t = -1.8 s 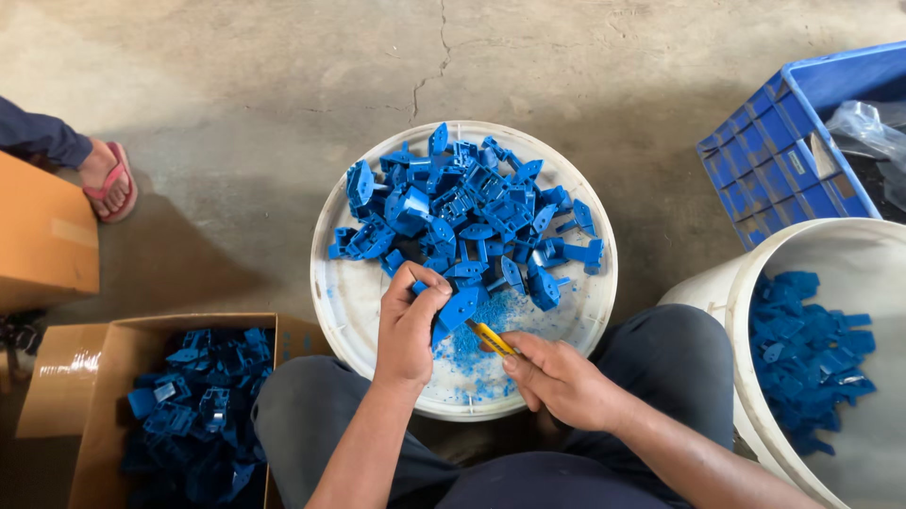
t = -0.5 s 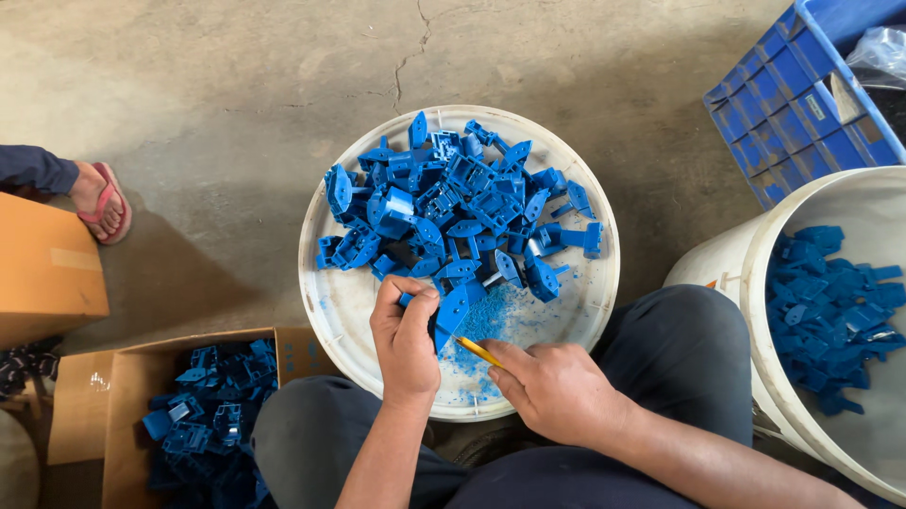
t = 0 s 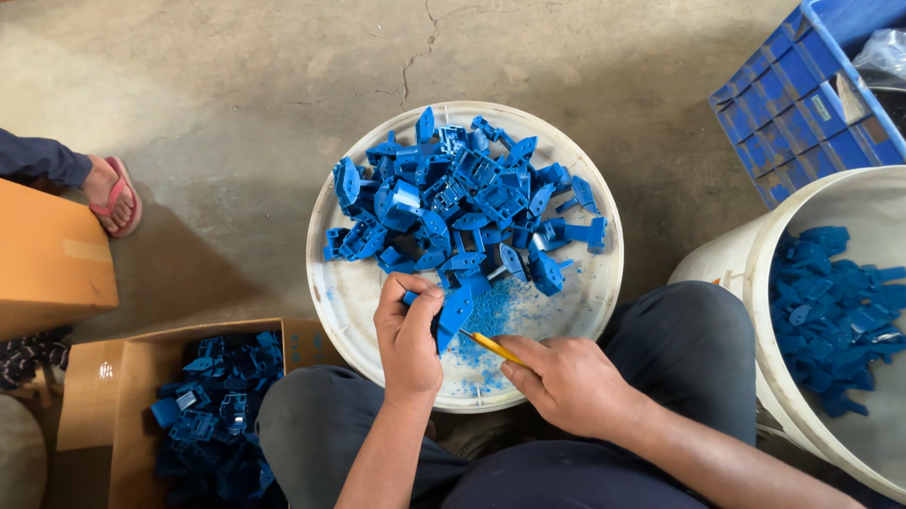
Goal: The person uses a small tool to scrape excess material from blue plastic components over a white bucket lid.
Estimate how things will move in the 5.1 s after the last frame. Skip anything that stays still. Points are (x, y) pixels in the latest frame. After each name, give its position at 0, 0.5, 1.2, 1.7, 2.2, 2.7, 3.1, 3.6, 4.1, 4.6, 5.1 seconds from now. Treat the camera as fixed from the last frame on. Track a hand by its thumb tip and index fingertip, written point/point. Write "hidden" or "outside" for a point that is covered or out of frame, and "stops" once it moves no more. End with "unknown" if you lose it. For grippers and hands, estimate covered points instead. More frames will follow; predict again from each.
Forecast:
blue plastic component: (452, 312) (460, 323) (459, 324) (458, 319) (444, 325) (457, 318) (461, 322) (463, 329) (468, 331) (463, 327) (460, 331)
yellow utility knife: (493, 346) (493, 346) (493, 347) (496, 350) (499, 334) (486, 344) (492, 364) (494, 363) (497, 369) (505, 354) (505, 361)
left hand: (433, 295)/(429, 296) (442, 304)/(436, 303) (443, 304)/(436, 306) (440, 302)/(434, 302) (425, 291)/(434, 296) (444, 295)/(439, 308) (444, 299)/(440, 310) (451, 303)/(444, 315) (456, 305)/(446, 317) (448, 305)/(444, 315) (445, 307)/(439, 317)
right hand: (508, 371)/(499, 343) (510, 368)/(498, 335) (510, 369)/(496, 335) (510, 367)/(501, 341) (509, 360)/(492, 311) (510, 372)/(481, 334) (504, 378)/(476, 349) (507, 380)/(478, 347) (514, 385)/(480, 356) (510, 373)/(487, 331) (516, 382)/(488, 345)

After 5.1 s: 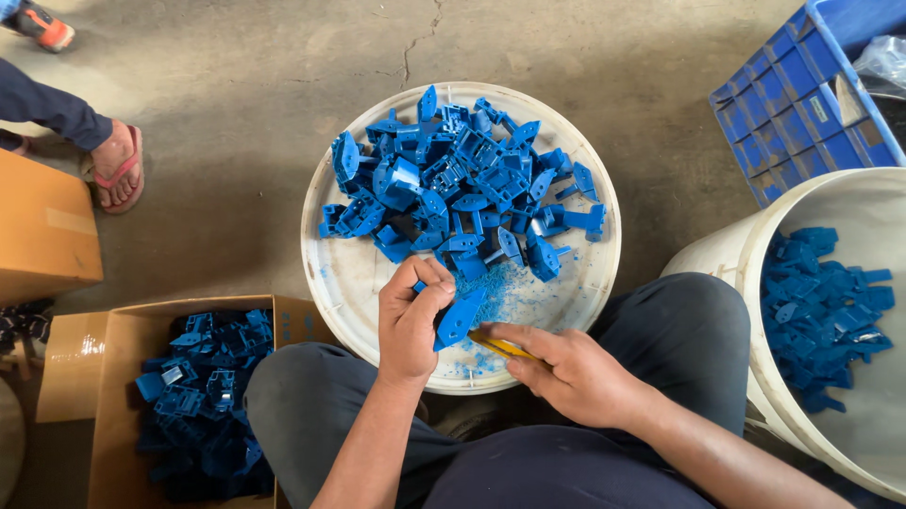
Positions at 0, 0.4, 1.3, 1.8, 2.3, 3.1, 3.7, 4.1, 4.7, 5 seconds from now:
blue plastic component: (459, 314) (460, 320) (463, 312) (449, 300) (441, 311) (465, 337) (463, 336) stops
yellow utility knife: (503, 346) (505, 355) (512, 357) (521, 303) (519, 308) (489, 350) (486, 350) (484, 348) stops
left hand: (445, 289)/(438, 299) (450, 294)/(439, 305) (447, 281)/(440, 295) (429, 291)/(436, 280) (456, 334)/(457, 292) (488, 375)/(482, 326) (486, 376)/(482, 329) (488, 368)/(478, 332) (490, 365)/(480, 327) (488, 363)/(475, 326)
right hand: (513, 367)/(487, 329) (513, 371)/(486, 335) (512, 376)/(493, 331) (521, 330)/(506, 310) (507, 328)/(495, 298) (497, 360)/(498, 342) (496, 362)/(496, 342) (499, 356)/(496, 335) (495, 359)/(491, 335) (499, 356)/(489, 331)

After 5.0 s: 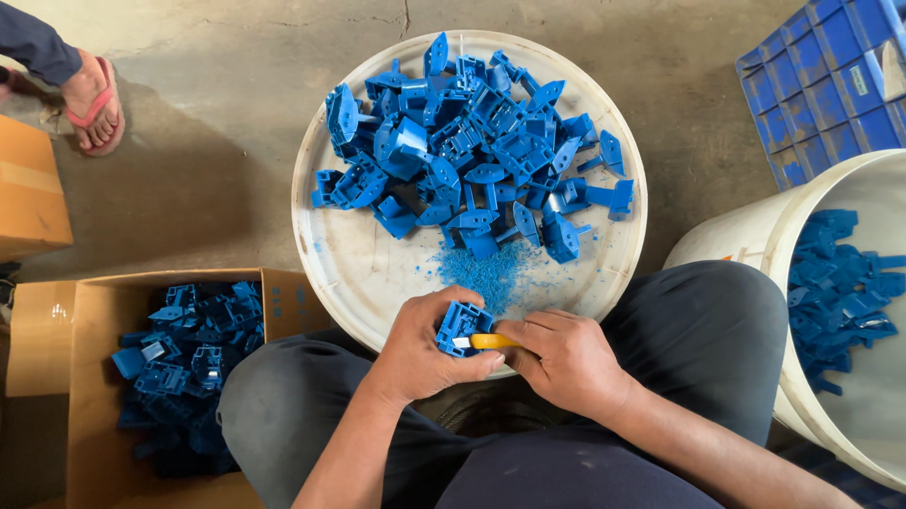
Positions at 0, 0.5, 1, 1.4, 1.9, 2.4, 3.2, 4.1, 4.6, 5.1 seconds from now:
yellow utility knife: (488, 341) (489, 333) (488, 326) (488, 313) (504, 316) (503, 316) (505, 316) (507, 314) (508, 316) (499, 315)
left hand: (497, 364)/(482, 321) (505, 351)/(485, 315) (506, 343)/(480, 307) (510, 328)/(467, 292) (500, 347)/(477, 291) (496, 350)/(482, 294) (500, 345)/(482, 300) (488, 336)/(477, 293) stops
right hand: (507, 355)/(497, 326) (510, 347)/(500, 320) (510, 345)/(499, 316) (511, 333)/(499, 307) (515, 328)/(508, 306) (512, 330)/(508, 306) (514, 329)/(507, 301) (517, 321)/(517, 312) (517, 322)/(518, 315) (509, 324)/(505, 305)

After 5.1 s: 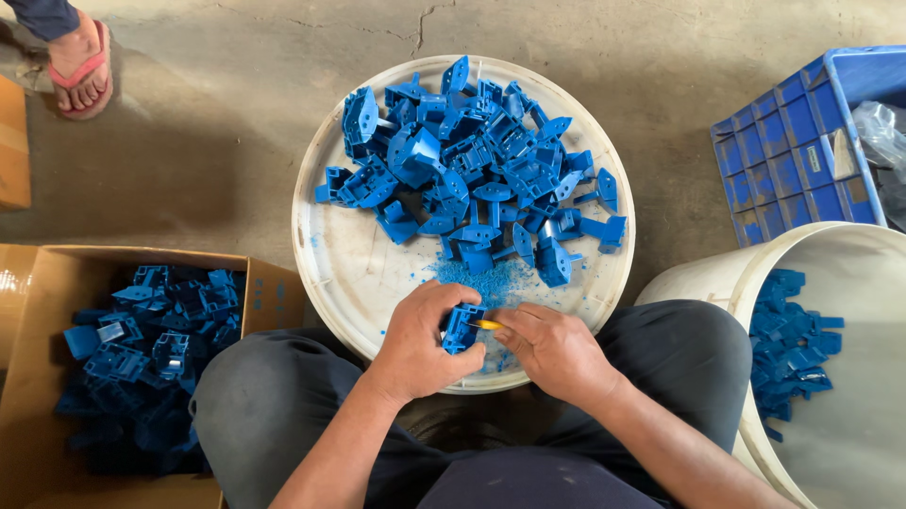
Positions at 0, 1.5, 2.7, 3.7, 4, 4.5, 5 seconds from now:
left hand: (478, 346)/(474, 303) (496, 333)/(473, 299) (494, 341)/(480, 304) (491, 343)/(479, 308) (489, 341)/(475, 301) (481, 360)/(483, 315) (485, 366)/(487, 319)
right hand: (497, 335)/(494, 317) (502, 334)/(492, 330) (506, 337)/(496, 303) (505, 339)/(497, 308) (507, 339)/(496, 315) (502, 349)/(492, 340) (505, 353)/(502, 326)

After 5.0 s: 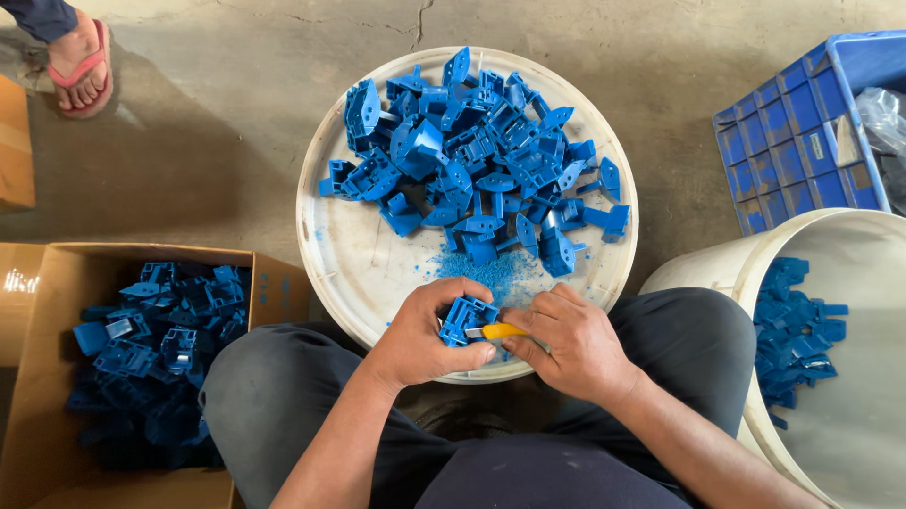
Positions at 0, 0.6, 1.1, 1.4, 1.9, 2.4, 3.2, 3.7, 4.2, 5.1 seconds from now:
blue plastic component: (467, 321) (467, 323) (463, 318) (464, 320) (466, 324) (463, 328) (462, 321) (493, 320) (490, 322) (472, 311)
yellow utility knife: (500, 331) (494, 334) (492, 325) (496, 327) (492, 338) (490, 342) (532, 321) (530, 296) (520, 293) (512, 297)
left hand: (487, 357)/(488, 310) (488, 364)/(491, 314) (491, 350)/(486, 304) (491, 357)/(485, 306) (491, 366)/(487, 309) (489, 372)/(484, 309) (490, 352)/(470, 283) (516, 336)/(494, 304) (520, 346)/(487, 280) (464, 323)/(463, 284)
right hand: (507, 343)/(504, 317) (503, 347)/(500, 318) (503, 341)/(497, 318) (505, 335)/(502, 320) (505, 346)/(499, 333) (501, 351)/(497, 333) (518, 341)/(512, 320) (524, 304)/(518, 314) (518, 309)/(505, 314) (518, 304)/(510, 288)

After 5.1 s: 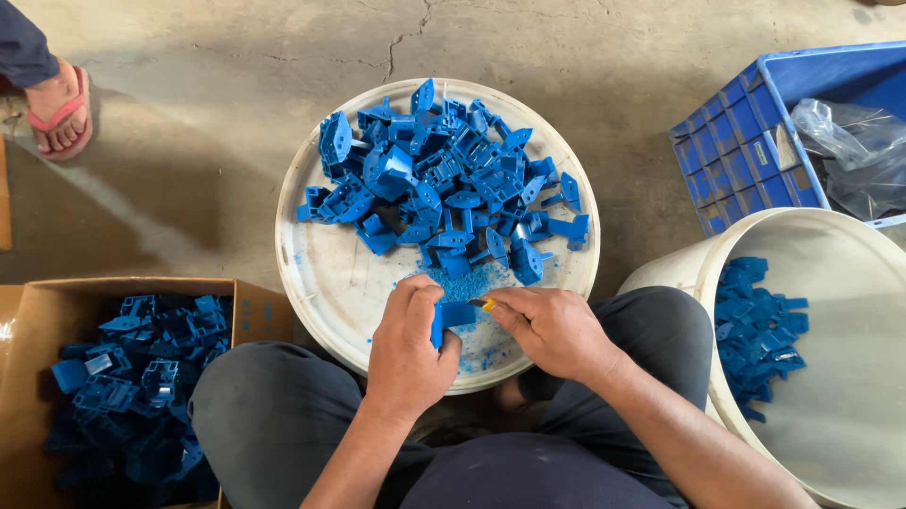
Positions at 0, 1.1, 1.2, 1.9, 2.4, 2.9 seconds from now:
blue plastic component: (452, 318) (434, 309) (432, 312) (443, 332) (443, 352) (444, 355)
yellow utility knife: (488, 304) (481, 335) (504, 327) (507, 315) (496, 333) (493, 337)
left hand: (445, 331)/(441, 293) (433, 321)/(415, 285) (433, 324)/(415, 288) (459, 358)/(452, 315) (444, 362)/(456, 321) (446, 360)/(461, 324)
right hand: (494, 309)/(487, 296) (484, 338)/(480, 328) (487, 336)/(482, 316) (486, 309)/(480, 319) (467, 362)/(488, 328) (463, 362)/(495, 340)

